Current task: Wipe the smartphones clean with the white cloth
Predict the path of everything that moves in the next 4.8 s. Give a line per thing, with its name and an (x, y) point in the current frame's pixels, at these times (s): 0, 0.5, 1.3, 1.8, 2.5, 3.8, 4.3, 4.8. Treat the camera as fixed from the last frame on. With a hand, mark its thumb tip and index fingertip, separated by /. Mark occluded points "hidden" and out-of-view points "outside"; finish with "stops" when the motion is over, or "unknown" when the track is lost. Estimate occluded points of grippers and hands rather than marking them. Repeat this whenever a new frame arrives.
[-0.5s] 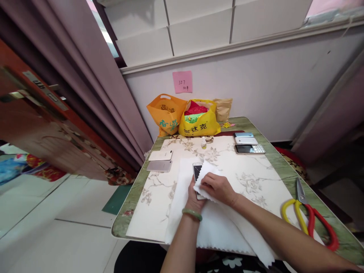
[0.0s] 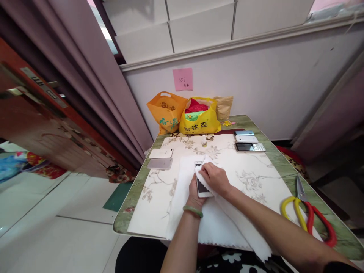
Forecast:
white smartphone with black screen: (202, 181) (205, 185) (205, 177) (208, 172) (196, 159) (207, 166) (207, 158) (224, 160)
white cloth with scalloped edges: (217, 211) (217, 211) (218, 206) (219, 200) (217, 196) (219, 197) (220, 198) (224, 200)
left hand: (199, 170)/(204, 173) (200, 171)/(204, 174) (203, 169)/(205, 169) (208, 159)/(209, 162) (187, 156)/(188, 157) (209, 165)/(202, 157) (211, 158)/(200, 152) (229, 170)/(217, 158)
right hand: (202, 170)/(203, 172) (196, 164)/(198, 165) (208, 161)/(209, 166) (212, 158)/(211, 164) (211, 159)/(212, 167) (218, 155)/(211, 159) (218, 154)/(211, 160) (224, 152)/(219, 159)

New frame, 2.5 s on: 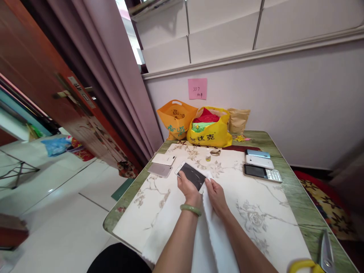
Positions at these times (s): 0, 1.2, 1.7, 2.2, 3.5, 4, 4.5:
white smartphone with black screen: (192, 176) (199, 188) (201, 179) (220, 186) (188, 181) (198, 190) (193, 184)
white cloth with scalloped edges: (205, 226) (206, 229) (209, 228) (213, 233) (201, 227) (204, 229) (200, 227)
left hand: (182, 171)/(185, 171) (200, 189)/(197, 176) (204, 180)/(196, 170) (222, 201)/(213, 181) (179, 177)/(185, 174) (192, 177)/(198, 180) (188, 175)/(196, 186)
right hand: (207, 180)/(208, 189) (215, 177)/(208, 179) (218, 175)/(210, 179) (225, 175)/(218, 181) (210, 179)/(206, 187) (211, 179)/(208, 177) (197, 194)/(192, 192)

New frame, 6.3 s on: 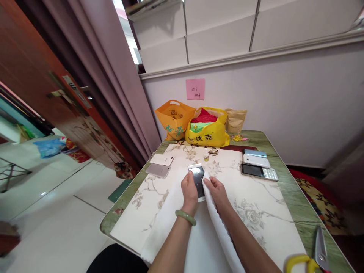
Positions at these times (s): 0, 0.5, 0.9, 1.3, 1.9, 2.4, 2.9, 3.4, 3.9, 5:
white smartphone with black screen: (197, 181) (195, 172) (195, 170) (194, 172) (193, 173) (195, 191) (202, 198) (195, 187) (187, 181) hidden
white cloth with scalloped edges: (205, 224) (206, 223) (206, 224) (206, 226) (204, 225) (199, 226) (202, 229) (202, 227) (198, 228) (196, 228)
left hand: (191, 170)/(198, 176) (185, 168)/(192, 171) (185, 169)/(191, 172) (184, 168)/(189, 171) (185, 173)/(188, 173) (197, 175)/(194, 178) (202, 185)/(203, 182) (191, 180)/(195, 183) (179, 178)/(182, 174) unknown
right hand: (206, 179)/(205, 183) (207, 177)/(206, 184) (207, 177)/(206, 184) (204, 180)/(202, 185) (206, 178)/(203, 181) (208, 180)/(205, 177) (210, 176)/(208, 182) (203, 181)/(203, 186) (203, 182)/(206, 190) (192, 196)/(190, 188)

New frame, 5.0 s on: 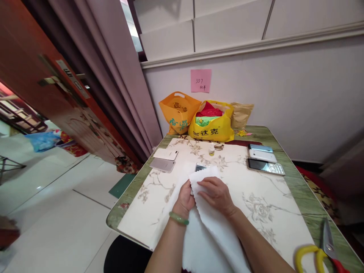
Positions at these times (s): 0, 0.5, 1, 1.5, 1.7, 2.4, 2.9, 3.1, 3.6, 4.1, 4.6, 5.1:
white smartphone with black screen: hidden (201, 187) (198, 192) (199, 172) (199, 174) (194, 180) (195, 190) (197, 190) (201, 182) (201, 181) (200, 181) (199, 186)
white cloth with scalloped edges: (208, 221) (209, 221) (205, 224) (205, 225) (205, 226) (206, 226) (205, 218) (208, 216) (211, 218) (219, 216) (217, 217) (210, 228)
right hand: (202, 190)/(199, 183) (214, 177)/(213, 168) (203, 190)/(199, 183) (200, 193)/(195, 186) (199, 201)/(193, 197) (203, 189)/(200, 180) (198, 195)/(193, 181) (203, 186)/(202, 171) (232, 176)/(231, 169) (243, 164)/(241, 166) (251, 164)/(250, 163) (202, 188)/(197, 182)

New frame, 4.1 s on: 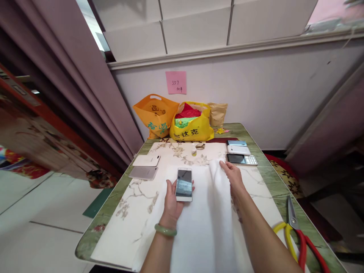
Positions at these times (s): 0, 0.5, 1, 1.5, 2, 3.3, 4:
white smartphone with black screen: (184, 185) (184, 185) (182, 191) (185, 177) (184, 176) (191, 174) (184, 182)
white cloth with scalloped edges: (205, 218) (203, 218) (195, 233) (198, 231) (199, 230) (205, 212) (199, 215)
left hand: (170, 179)/(184, 176) (170, 180)/(184, 177) (175, 180)/(188, 183) (184, 186)/(187, 182) (183, 185)/(186, 180) (189, 166)/(197, 167) (185, 174)/(190, 173)
right hand: (222, 162)/(221, 164) (229, 161)/(228, 160) (184, 192)/(179, 187) (211, 220)/(210, 206) (234, 249)/(233, 237) (212, 163)/(214, 162) (187, 177)/(187, 178)

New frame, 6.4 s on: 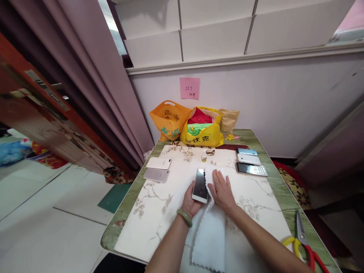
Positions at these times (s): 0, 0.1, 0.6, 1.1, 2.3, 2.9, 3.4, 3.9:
white cloth with scalloped edges: (208, 221) (207, 221) (210, 209) (216, 216) (208, 224) (209, 221) (209, 229) (211, 223)
right hand: (211, 183)/(213, 169) (214, 186)/(215, 173) (206, 234)/(210, 235) (238, 232)/(244, 234) (194, 195)/(194, 177) (206, 175)/(211, 162) (199, 203)/(198, 184) (232, 192)/(224, 186)

